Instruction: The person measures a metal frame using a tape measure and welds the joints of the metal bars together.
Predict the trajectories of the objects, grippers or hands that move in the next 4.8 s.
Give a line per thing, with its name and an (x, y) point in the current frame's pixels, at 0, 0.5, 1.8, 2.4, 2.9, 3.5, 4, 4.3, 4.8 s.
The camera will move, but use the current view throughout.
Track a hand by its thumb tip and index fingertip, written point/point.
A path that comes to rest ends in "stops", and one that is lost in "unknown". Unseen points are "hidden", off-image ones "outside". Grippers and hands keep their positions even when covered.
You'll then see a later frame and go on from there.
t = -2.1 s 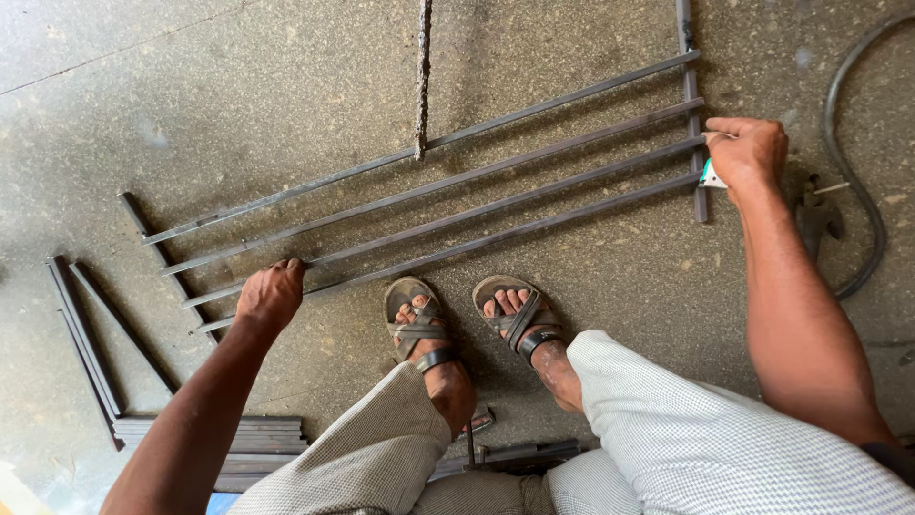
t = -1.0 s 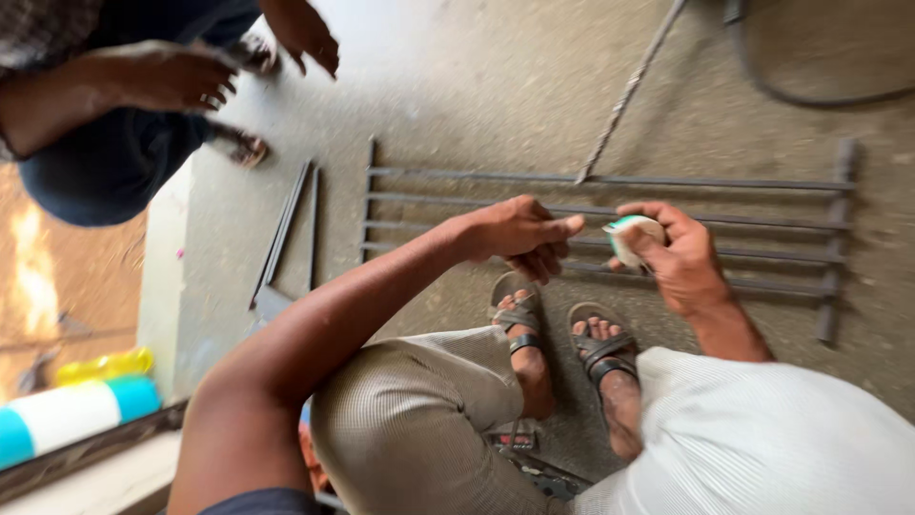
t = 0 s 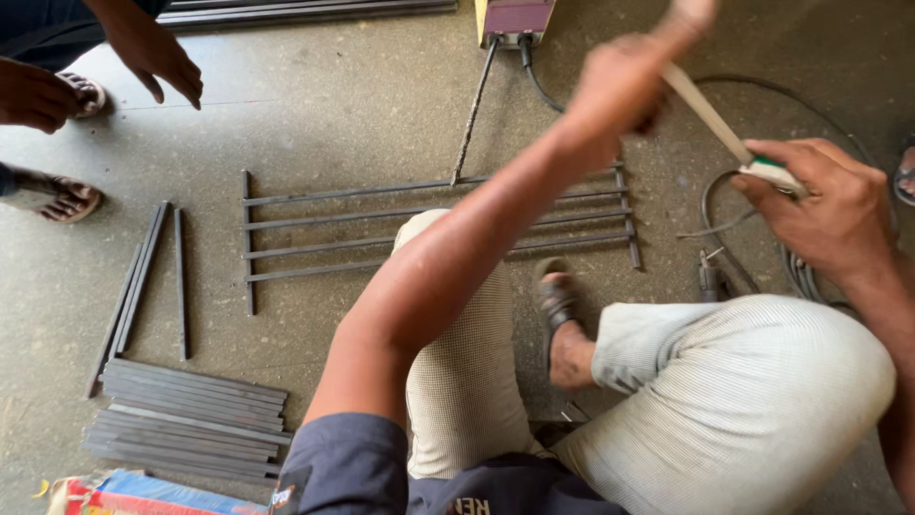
white and green tape measure: (772, 175) (687, 254) (650, 296) (646, 289) (636, 296) (634, 292) (643, 299) (649, 318) (645, 318)
long brownish-grey square metal bar: (436, 209) (436, 209) (472, 204) (467, 205) (466, 206) (473, 201) stops
long grey square metal bar: (372, 263) (372, 263) (372, 263) (372, 263) (372, 263) (372, 263) (372, 263) (498, 208) (501, 207)
left hand: (691, 22)/(679, 69) (569, 164)/(549, 160) (544, 193)/(535, 179) (540, 191)/(533, 186) (529, 197)/(529, 190) (533, 196)/(530, 192) (547, 194)/(541, 183) (546, 216)/(540, 210) (541, 216)/(538, 211)
right hand: (742, 189)/(758, 156) (671, 252)/(679, 246) (642, 286)/(648, 285) (636, 281)/(642, 279) (625, 288)/(630, 288) (623, 284)/(629, 283) (630, 289)/(637, 291) (637, 308)/(645, 308) (634, 309)/(641, 308)

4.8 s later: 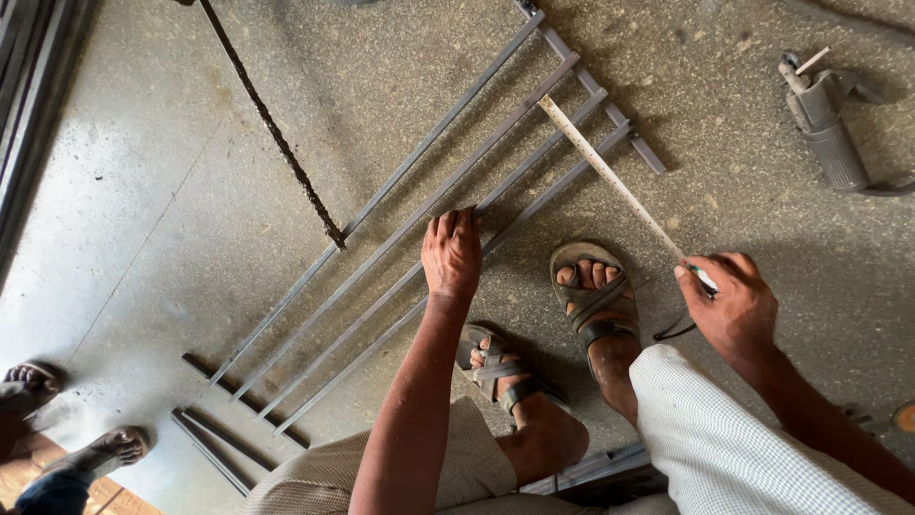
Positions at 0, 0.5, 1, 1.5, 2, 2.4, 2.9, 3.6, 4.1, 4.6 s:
white and green tape measure: (703, 278) (704, 278) (703, 278) (712, 285) (731, 308) (730, 305) (736, 302) (741, 273) (677, 239) (667, 245)
long grey square metal bar: (406, 278) (407, 279) (408, 277) (406, 280) (406, 280) (408, 279) (410, 278) (392, 291) stops
left hand: (473, 219)/(466, 209) (478, 219)/(468, 213) (479, 220)/(469, 213) (478, 221)/(468, 216) (477, 219)/(470, 213) (478, 218)/(471, 211) (478, 218)/(471, 209) (476, 205)/(457, 195) (446, 190)/(436, 187) (446, 191)/(436, 187)
right hand: (680, 272)/(693, 259) (679, 272)/(690, 260) (679, 273)/(689, 261) (686, 279)/(699, 269) (705, 303)/(719, 292) (705, 299)/(719, 288) (709, 297)/(724, 288) (715, 264)/(729, 258) (652, 238)/(665, 226) (642, 241)/(655, 229)

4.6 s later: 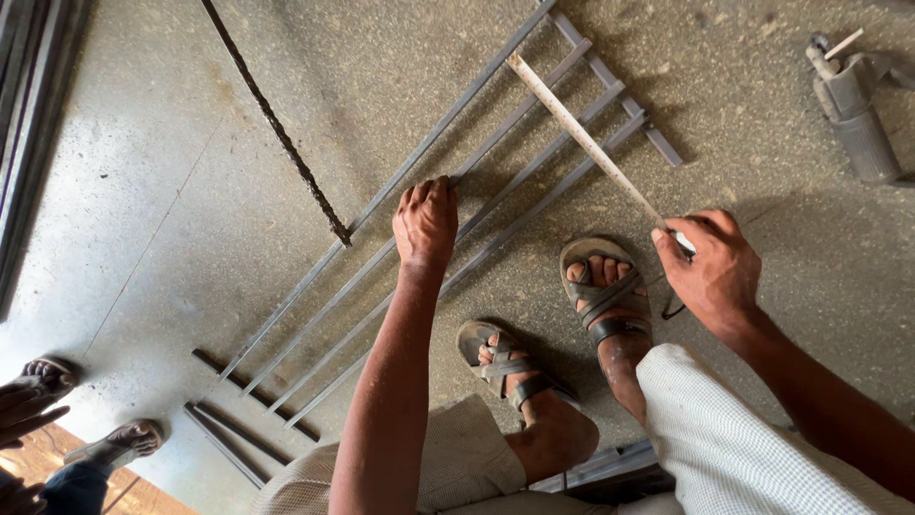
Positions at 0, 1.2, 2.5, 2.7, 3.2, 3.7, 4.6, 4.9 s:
white and green tape measure: (683, 242) (682, 244) (717, 269) (717, 269) (717, 269) (714, 270) (744, 298) (743, 299)
long grey square metal bar: (393, 295) (393, 295) (415, 274) stops
left hand: (453, 187)/(443, 182) (451, 186)/(443, 184) (488, 210)/(481, 206) stops
right hand: (657, 237)/(670, 225) (655, 243)/(667, 228) (693, 261)/(707, 249) (692, 262)/(706, 250) (691, 262)/(705, 250) (689, 265)/(702, 252) (720, 291)/(735, 278) (719, 292)/(732, 281)

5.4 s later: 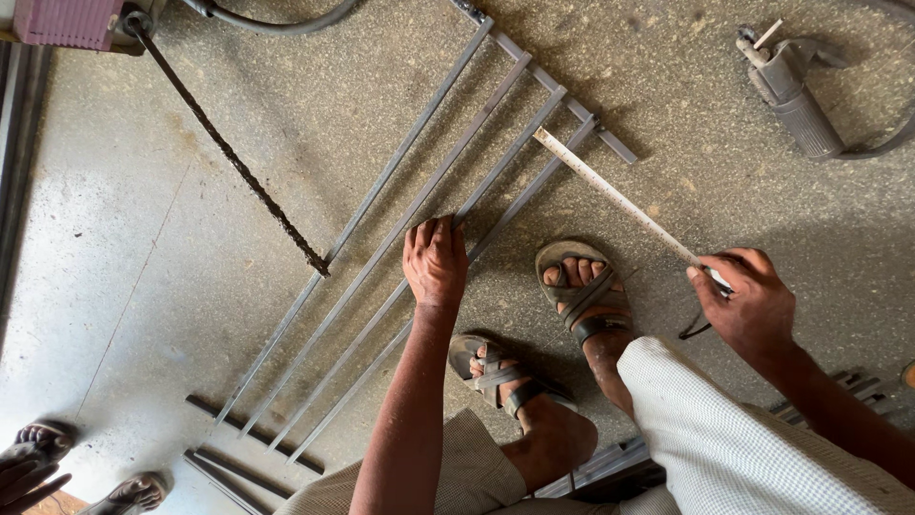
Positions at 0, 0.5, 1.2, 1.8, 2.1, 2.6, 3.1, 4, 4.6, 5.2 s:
white and green tape measure: (718, 279) (693, 250) (648, 228) (647, 225) (646, 225) (649, 226) (673, 259) (668, 254) (673, 255) (696, 278)
left hand: (457, 223)/(449, 220) (461, 204)/(437, 196) (423, 192)/(416, 190) (422, 192)/(412, 183) (421, 193)/(412, 183) (424, 190)/(412, 180) (461, 214)/(449, 199) stops
right hand: (693, 275)/(705, 262) (666, 243)/(681, 232) (623, 223)/(635, 208) (619, 223)/(631, 207) (619, 225)/(631, 207) (624, 227)/(635, 210) (647, 255)/(660, 241) (641, 250)/(652, 236) (647, 251)/(658, 239) (671, 273)/(683, 260)

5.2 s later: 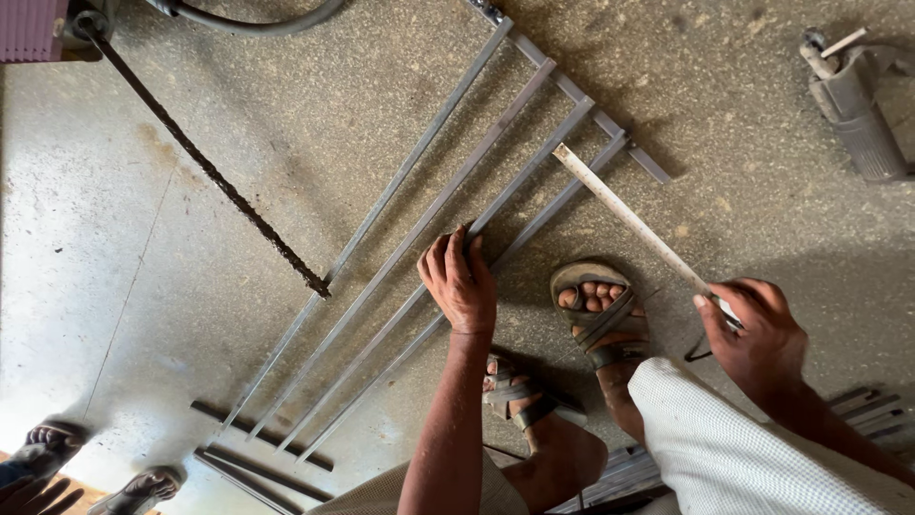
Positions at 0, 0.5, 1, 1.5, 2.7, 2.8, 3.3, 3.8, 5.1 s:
white and green tape measure: (726, 310) (731, 304) (735, 297) (733, 295) (750, 293) (756, 284) (693, 245) (681, 245) (692, 251)
left hand: (476, 239)/(461, 228) (474, 238)/(462, 227) (474, 236)/(464, 227) (475, 237)/(463, 227) (474, 238)/(463, 228) (473, 239)/(462, 227) (476, 237)/(426, 222) (473, 231)/(419, 215) (475, 231)/(420, 215)
right hand: (700, 302)/(713, 289) (703, 296)/(718, 282) (704, 291)/(720, 275) (705, 291)/(719, 274) (720, 282)/(735, 270) (723, 271)/(738, 263) (663, 240)/(678, 224) (653, 239)/(665, 222) (657, 251)/(669, 234)

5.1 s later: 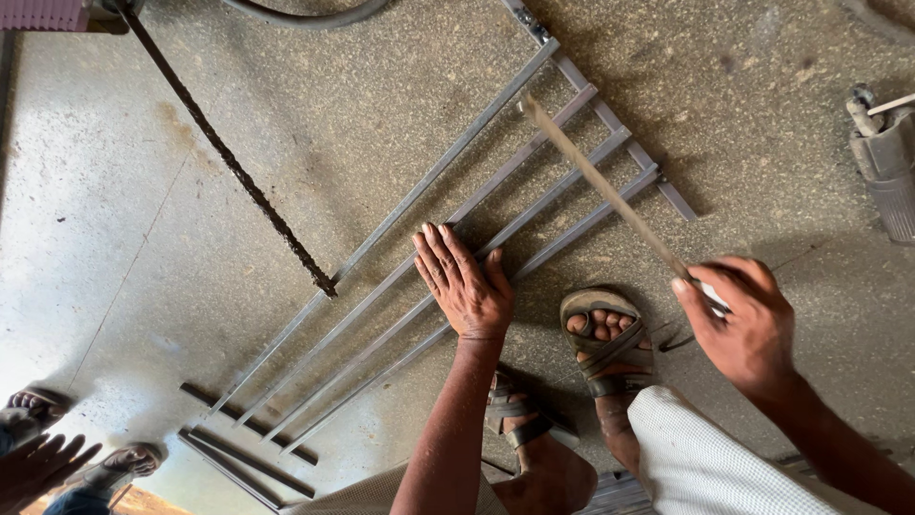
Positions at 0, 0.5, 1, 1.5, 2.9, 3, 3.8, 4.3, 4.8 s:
white and green tape measure: (712, 295) (730, 324) (708, 275) (693, 266) (689, 263) (689, 263) (725, 307) (718, 297) (716, 297)
right hand: (676, 290)/(689, 274) (696, 313)/(711, 301) (676, 263)/(694, 257) (671, 250)/(687, 251) (668, 248)/(686, 245) (668, 248)/(686, 246) (703, 289)/(725, 285) (695, 279)/(716, 278) (694, 278)/(715, 277)

